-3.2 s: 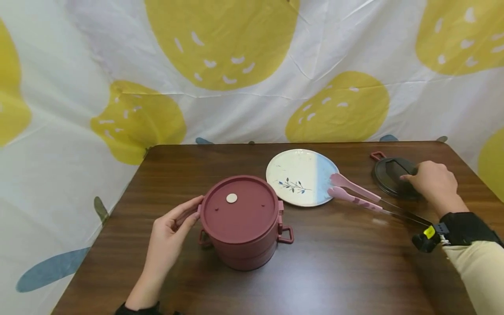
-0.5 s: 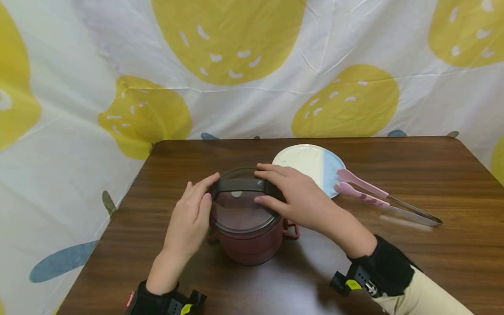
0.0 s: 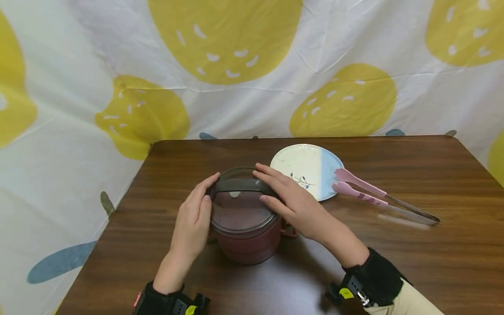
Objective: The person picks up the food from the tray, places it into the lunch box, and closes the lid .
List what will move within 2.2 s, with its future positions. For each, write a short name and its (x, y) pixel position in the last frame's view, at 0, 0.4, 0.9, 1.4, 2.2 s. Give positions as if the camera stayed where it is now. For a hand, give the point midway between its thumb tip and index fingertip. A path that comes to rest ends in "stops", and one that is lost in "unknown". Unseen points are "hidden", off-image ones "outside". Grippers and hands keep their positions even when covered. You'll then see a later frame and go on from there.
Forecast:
right hand: (252, 183) (254, 183) (255, 183) (276, 193) (277, 201)

